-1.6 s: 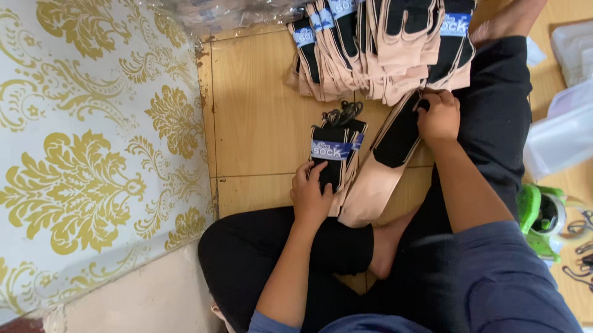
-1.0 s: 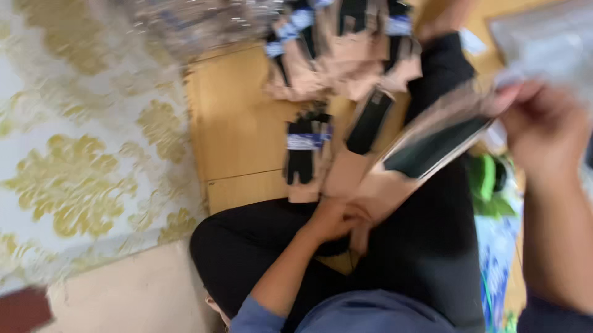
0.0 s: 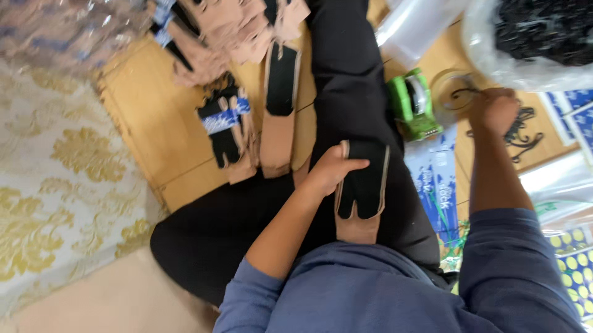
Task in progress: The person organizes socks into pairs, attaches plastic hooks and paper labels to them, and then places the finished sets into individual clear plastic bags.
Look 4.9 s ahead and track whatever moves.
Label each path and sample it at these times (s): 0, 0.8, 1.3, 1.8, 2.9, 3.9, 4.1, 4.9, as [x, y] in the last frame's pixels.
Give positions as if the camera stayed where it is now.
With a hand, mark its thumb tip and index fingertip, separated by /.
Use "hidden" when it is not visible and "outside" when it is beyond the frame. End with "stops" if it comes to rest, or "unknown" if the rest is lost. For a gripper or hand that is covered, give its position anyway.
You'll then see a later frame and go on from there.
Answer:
beige and black sock pair: [361, 190] [367, 198] [364, 197] [360, 197] [360, 198] [361, 150] [359, 148] [362, 145]
black plastic hook: [466, 92] [330, 142] [365, 148] [371, 140] [370, 139] [377, 212] [379, 212] [384, 204]
blue paper sock label: [445, 190] [445, 190] [445, 190] [447, 185] [363, 171] [370, 178] [368, 182] [375, 171]
left hand: [375, 165]/[370, 152] [366, 184]/[364, 163] [366, 186]/[363, 162] [351, 210]/[331, 168] [350, 169]/[338, 141] [339, 178]/[349, 181] [358, 176]/[356, 173] [356, 174]/[364, 170]
right hand: [479, 94]/[487, 93] [328, 146]/[318, 139] [376, 137]/[370, 141] [440, 201]/[458, 209] [378, 171]/[384, 154] [368, 189]/[364, 180] [367, 189]/[376, 176] [405, 154]/[398, 147]

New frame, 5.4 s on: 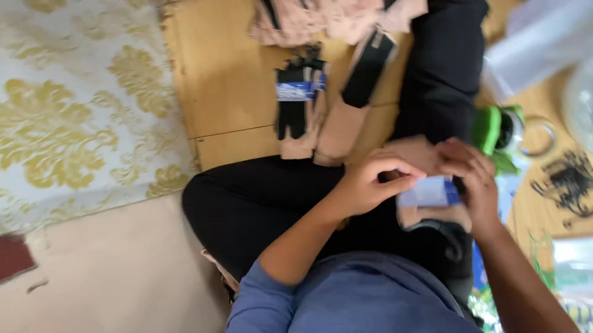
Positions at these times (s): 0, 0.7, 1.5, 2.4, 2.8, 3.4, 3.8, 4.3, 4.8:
beige and black sock pair: [426, 180] [294, 115] stops
beige and black sock pair: [355, 100] [357, 106] [356, 99] [459, 139] [446, 196] [433, 209] [440, 216] [436, 214] [446, 219]
black plastic hook: [448, 242] [286, 60] [290, 57] hidden hidden hidden hidden hidden hidden
black plastic hook: hidden hidden hidden hidden hidden [556, 190] outside [430, 156] [478, 161]
blue paper sock label: [429, 192] [293, 98] [294, 93] stops
left hand: [410, 174]/[417, 168] [285, 121]/[269, 101] [343, 153]/[349, 148] [396, 225]/[406, 223] [442, 130]/[468, 170] [450, 185]/[451, 177] [449, 202]/[431, 164] [442, 203]/[452, 182] [463, 217]/[478, 178]
right hand: [440, 200]/[437, 160] [385, 46]/[389, 38] [389, 34]/[394, 30] [555, 21]/[560, 5] [492, 164]/[488, 161] [548, 192]/[548, 192] [588, 152]/outside [447, 160]/[439, 157] [482, 198]/[494, 193]

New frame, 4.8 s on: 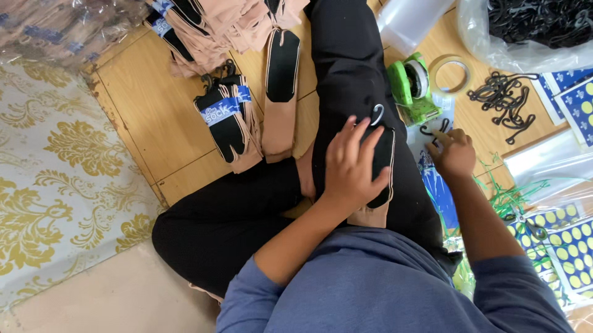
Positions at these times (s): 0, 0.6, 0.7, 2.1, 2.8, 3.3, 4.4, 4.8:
beige and black sock pair: [374, 176] [375, 176] [375, 178] [374, 176] [371, 178] [372, 175] [362, 126] [360, 122]
black plastic hook: [376, 115] [378, 109] [377, 110] [375, 110] [374, 112] [377, 109] [386, 186] [389, 183]
blue paper sock label: hidden hidden hidden [459, 166] [462, 173] [364, 143] [375, 151] [376, 151]
left hand: [386, 168]/[379, 130] [402, 169]/[385, 128] [402, 169]/[386, 128] [398, 171]/[385, 128] [399, 172]/[383, 130] [336, 147]/[316, 117] [356, 167]/[363, 161] [366, 155]/[365, 144]
right hand: [428, 146]/[436, 137] [442, 176]/[446, 152] [424, 189]/[427, 161] [442, 177]/[456, 178] [452, 174]/[468, 177] [388, 141]/[387, 123] [382, 162]/[377, 157] [373, 162]/[392, 148]

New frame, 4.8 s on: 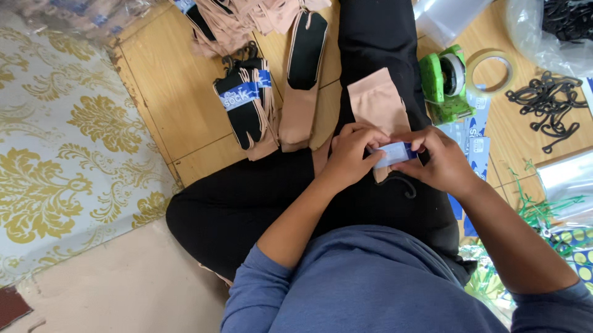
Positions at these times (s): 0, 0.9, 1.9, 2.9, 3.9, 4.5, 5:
beige and black sock pair: [381, 120] [381, 119] [241, 116] stops
beige and black sock pair: [302, 83] [302, 83] [308, 85] [380, 174] [379, 171] [376, 179] [374, 172]
black plastic hook: [406, 187] [412, 184] [219, 65] hidden hidden hidden hidden
black plastic hook: hidden hidden hidden hidden [554, 136] [360, 121] [354, 109]
blue paper sock label: [395, 154] [397, 151] [236, 98] stops
left hand: [383, 155]/[384, 143] [382, 152]/[388, 143] [245, 129]/[216, 118] [389, 126]/[396, 126] [389, 142]/[391, 132] [368, 123]/[365, 115] [412, 192]/[397, 147]
right hand: [390, 164]/[413, 152] [403, 148]/[414, 134] [313, 20]/[313, 16] [413, 183]/[401, 176] [570, 120]/[569, 122] [375, 141]/[379, 114] [377, 102]/[365, 106]

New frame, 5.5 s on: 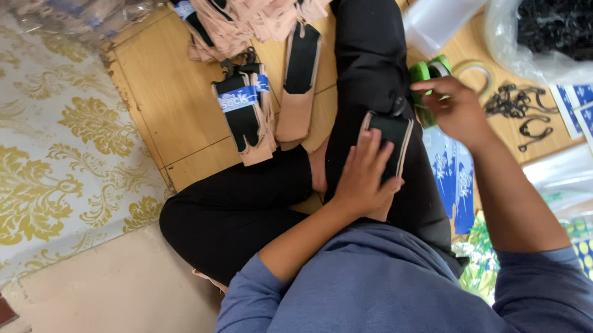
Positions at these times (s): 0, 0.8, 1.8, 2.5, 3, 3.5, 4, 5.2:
beige and black sock pair: [385, 165] [392, 164] [389, 164] [384, 114] [382, 118] [381, 119] [371, 114] [247, 123]
beige and black sock pair: [298, 85] [298, 85] [298, 85] [298, 85] [298, 85] [298, 85] [298, 85] [388, 127]
black plastic hook: [398, 105] [393, 103] [407, 106] [405, 174] [407, 174] [408, 173] [397, 158] [232, 68]
blue paper sock label: [464, 185] [459, 181] [392, 144] [398, 141] [394, 143] [394, 142] [383, 138] [243, 104]
left hand: [401, 179]/[386, 141] [387, 201]/[380, 186] [377, 138]/[368, 136] [376, 152]/[382, 152] [378, 143]/[381, 136] [375, 142]/[382, 137] [367, 150]/[372, 136] [373, 189]/[378, 192]
right hand: [426, 98]/[418, 89] [463, 187]/[470, 187] [409, 145]/[420, 136] [398, 153]/[396, 146] [421, 127]/[437, 118] [433, 128]/[430, 125] [397, 82]/[404, 77] [408, 39]/[407, 28]

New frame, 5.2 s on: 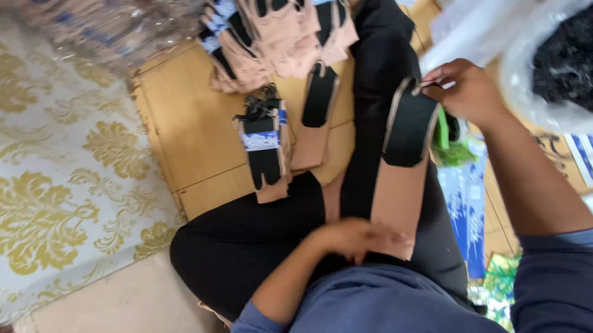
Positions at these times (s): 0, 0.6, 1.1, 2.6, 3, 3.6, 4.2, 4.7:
beige and black sock pair: [404, 168] [390, 205] [397, 205] [400, 213] [402, 213] [399, 208] [401, 216] [402, 162]
black plastic hook: hidden [510, 148] [523, 119] [401, 153] [414, 154] [419, 158] [423, 161] [430, 223]
blue paper sock label: [475, 217] [475, 217] [475, 217] [476, 223] [480, 224] [435, 165] [421, 198] [459, 179]
left hand: [392, 234]/[396, 236] [406, 178]/[408, 168] [404, 182]/[394, 170] [407, 191]/[394, 162] [402, 188]/[395, 157] [427, 241]/[426, 206] [399, 189]/[387, 179] [395, 194]/[398, 201]
right hand: [426, 87]/[425, 78] [504, 156]/[496, 145] [508, 114]/[516, 114] [470, 223]/[482, 228] [479, 224]/[490, 217] [448, 178]/[450, 167] [428, 195]/[434, 184] [453, 177]/[449, 168]

